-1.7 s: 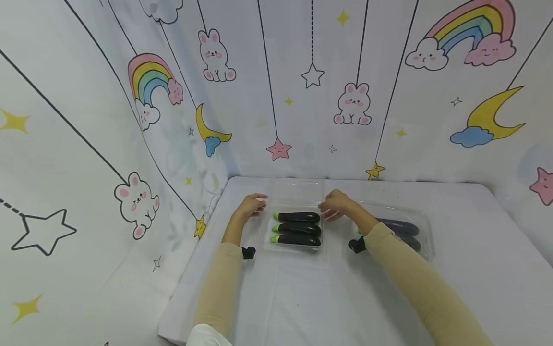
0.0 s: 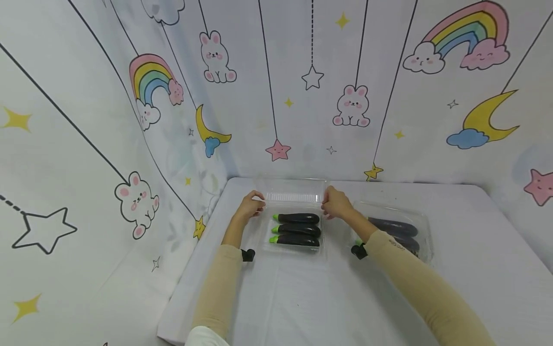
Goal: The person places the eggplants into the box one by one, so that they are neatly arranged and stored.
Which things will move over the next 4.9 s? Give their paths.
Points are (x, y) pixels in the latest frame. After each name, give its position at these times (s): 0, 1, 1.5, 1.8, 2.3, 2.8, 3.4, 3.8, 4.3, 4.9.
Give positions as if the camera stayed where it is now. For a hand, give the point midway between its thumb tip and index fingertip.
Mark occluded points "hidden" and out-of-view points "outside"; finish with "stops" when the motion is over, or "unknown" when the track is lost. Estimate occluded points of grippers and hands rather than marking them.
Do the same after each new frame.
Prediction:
clear plastic clamshell box with hinged lid: (295, 210) (294, 217) (294, 225) stops
left hand: (266, 201) (264, 203) (264, 202) (263, 205) (259, 212) (257, 221) (257, 232) (257, 238) (258, 243) (258, 243)
right hand: (326, 204) (333, 211) (333, 213) (328, 214) (329, 216) (330, 220) (330, 236) (329, 243) (326, 249) (327, 251)

